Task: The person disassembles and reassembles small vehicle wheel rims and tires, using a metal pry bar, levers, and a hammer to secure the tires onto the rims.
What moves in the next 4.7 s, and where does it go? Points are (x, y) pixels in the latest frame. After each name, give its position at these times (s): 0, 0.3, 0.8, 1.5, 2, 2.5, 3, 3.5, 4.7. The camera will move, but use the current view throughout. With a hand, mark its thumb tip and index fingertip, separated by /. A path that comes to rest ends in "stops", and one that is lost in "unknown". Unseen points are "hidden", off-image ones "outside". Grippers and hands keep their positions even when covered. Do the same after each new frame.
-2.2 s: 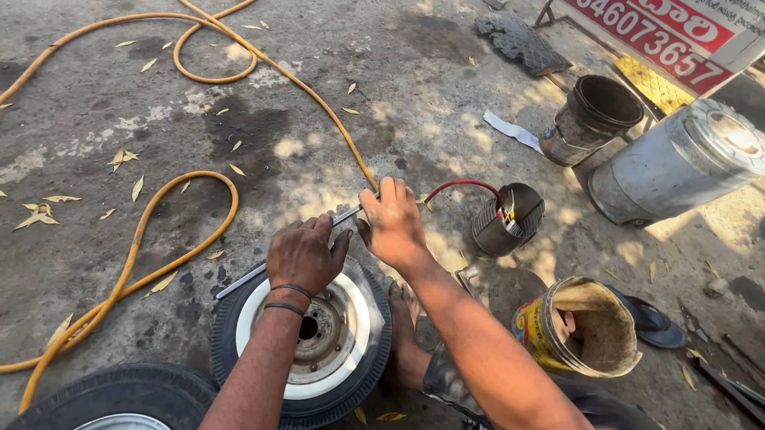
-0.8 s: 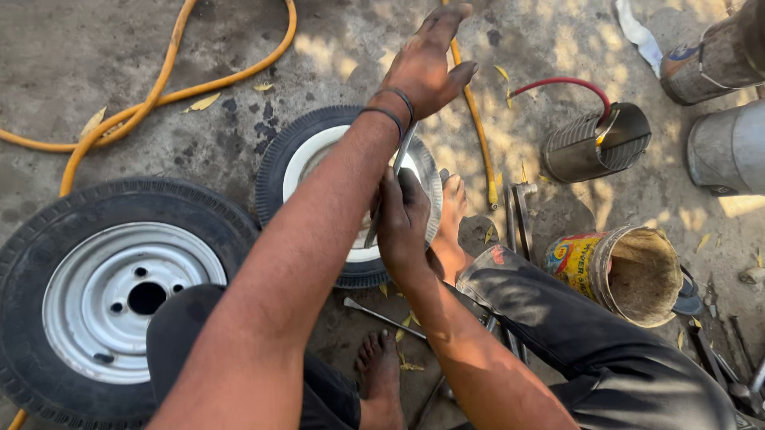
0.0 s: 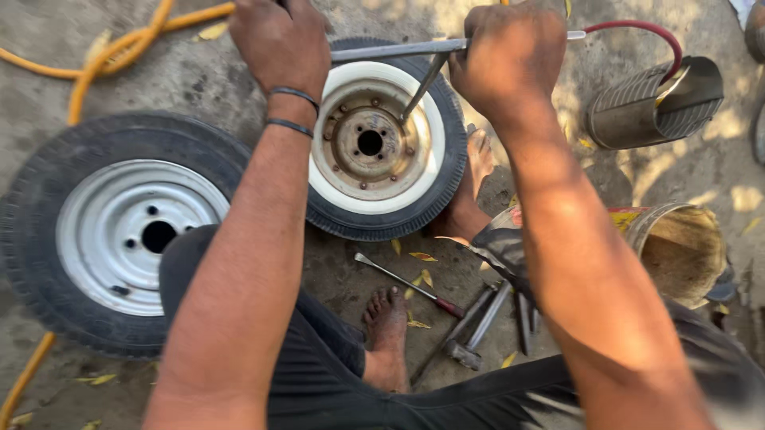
metal T-handle socket wrench: (438, 60) (434, 92) (364, 23) (336, 36) (367, 14) (359, 8) (307, 59) (358, 4) (295, 20)
left hand: outside (309, 88)/(335, 91) (295, 120)/(293, 124) outside/(280, 2) (432, 17)/(400, 13) (380, 6)/outside outside outside outside
right hand: (453, 44)/(475, 44) (429, 106)/(448, 82) (356, 40)/(378, 23) (354, 48)/(348, 15) (649, 115)/(659, 84) (632, 126)/(635, 89) (632, 125)/(634, 90) (635, 127)/(636, 96) (628, 126)/(628, 97)

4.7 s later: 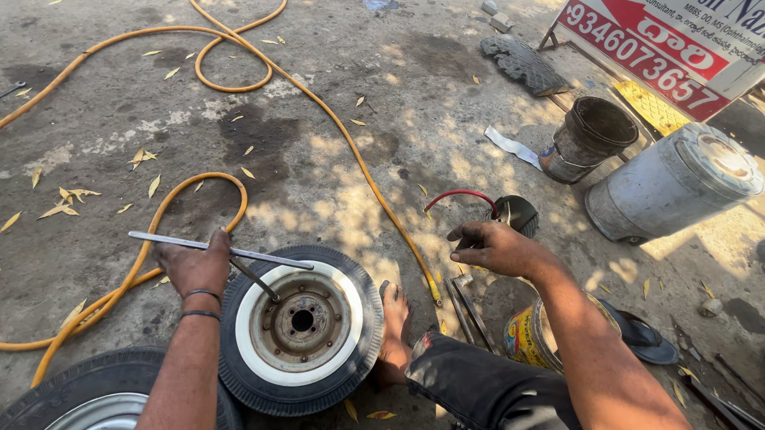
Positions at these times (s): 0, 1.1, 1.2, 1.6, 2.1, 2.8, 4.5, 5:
metal T-handle socket wrench: (231, 258) (236, 260) (255, 243) (259, 252) (291, 291) (270, 261) (244, 265) (432, 268)
left hand: (225, 233)/(158, 233) (266, 231)/(244, 218) (252, 193)/(239, 194) (257, 189)/(243, 179) (295, 288)/(300, 255) (124, 265)/(96, 262) (211, 287)/(208, 279) (254, 322)/(250, 322)
right hand: (455, 258)/(453, 241) (257, 208)/(271, 213) (277, 219)/(300, 222) (287, 266)/(292, 288) (334, 276)/(335, 280) (267, 232)/(284, 240) (241, 267)/(255, 247) (427, 256)/(441, 261)

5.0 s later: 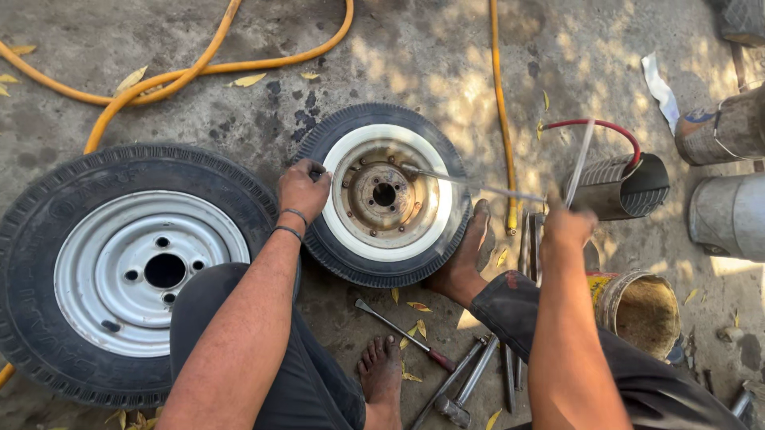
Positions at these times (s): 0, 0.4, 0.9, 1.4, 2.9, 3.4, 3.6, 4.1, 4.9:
metal T-handle socket wrench: (538, 199) (454, 128) (424, 75) (446, 94) hidden (442, 86) (433, 93) (481, 105) (488, 135)
left hand: (329, 173)/(322, 171) (336, 172)/(330, 168) (417, 39)/(406, 36) (458, 40)/(460, 55) unknown
right hand: (542, 185)/(552, 196) (454, 125)/(484, 132) (471, 134)/(483, 152) (463, 133)/(452, 152) unknown

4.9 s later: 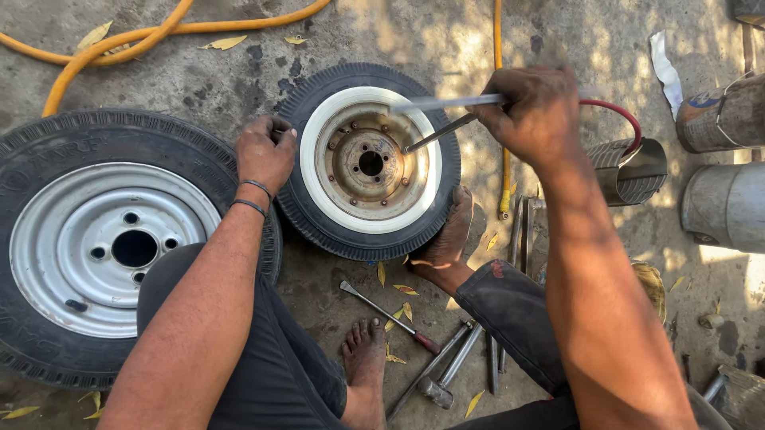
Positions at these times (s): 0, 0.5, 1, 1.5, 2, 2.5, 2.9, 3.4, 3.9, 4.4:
metal T-handle socket wrench: (484, 110) (468, 75) (482, 85) (509, 124) (493, 161) (489, 149) (483, 135) (482, 134) (463, 157) (441, 161)
left hand: (291, 130)/(287, 128) (507, 25)/(475, 24) (504, 34)/(477, 31) (345, 158)/(338, 138) (306, 168)/(299, 165) (302, 143)/(299, 144) (513, 91)/(470, 94) (503, 108)/(456, 115) (282, 132)/(286, 122) (347, 182)/(356, 154)
right hand: (475, 107)/(498, 111) (506, 96)/(528, 104) (517, 106)/(555, 124) (486, 120)/(504, 123) (479, 163)/(494, 154) (470, 148)/(492, 149) (497, 146)/(516, 147) (485, 148)/(515, 151) (460, 162)/(472, 155) (423, 165)/(436, 155)

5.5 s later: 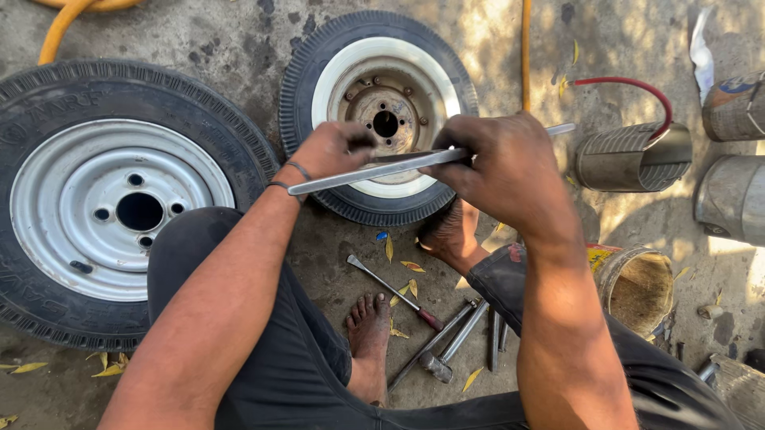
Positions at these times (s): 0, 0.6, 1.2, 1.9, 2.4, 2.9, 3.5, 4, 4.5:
metal T-handle socket wrench: (436, 159) (406, 129) (434, 143) (491, 141) (492, 130) (384, 30) (409, 27) (402, 36) (549, 63)
left hand: (382, 151)/(383, 138) outside/(335, 11) (395, 105)/(369, 125) (292, 99)/(282, 96) (307, 112)/(308, 95) (363, 126)/(360, 109) outside outside (257, 89)/(247, 86)
right hand: (430, 166)/(448, 156) (403, 107)/(455, 124) (427, 140)/(479, 146) (515, 123)/(511, 125) (507, 118)/(505, 122) (367, 20)/(381, 12) (467, 82)/(490, 106) (409, 55)/(432, 46) (561, 48)/(567, 53)

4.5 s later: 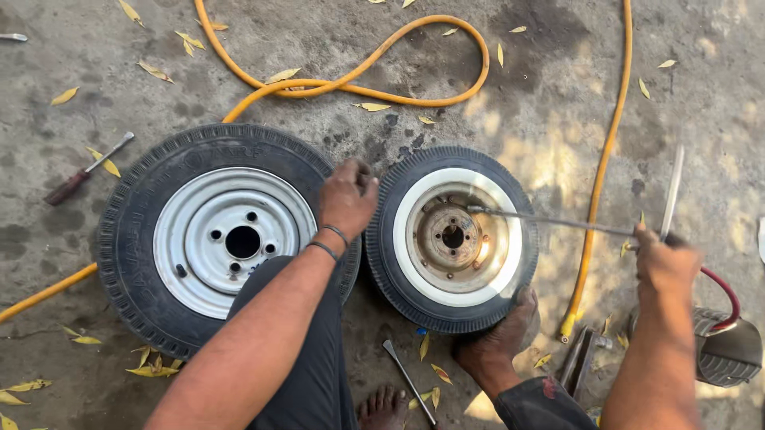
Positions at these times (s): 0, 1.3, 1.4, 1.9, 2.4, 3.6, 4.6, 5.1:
metal T-handle socket wrench: (622, 232) (562, 171) (565, 187) (617, 272) (612, 240) (618, 261) outside outside
left hand: (372, 183)/(366, 178) (601, 78)/(578, 86) (593, 96)/(572, 99) (369, 194)/(357, 179) (401, 207)/(394, 201) (589, 191)/(564, 169) (417, 283)/(414, 274) (419, 246)/(419, 227)
right hand: (635, 224)/(640, 229) (556, 221)/(574, 251) (537, 212)/(566, 229) (633, 270)/(625, 281) (588, 232)/(606, 252) (554, 241)/(545, 249) outside outside

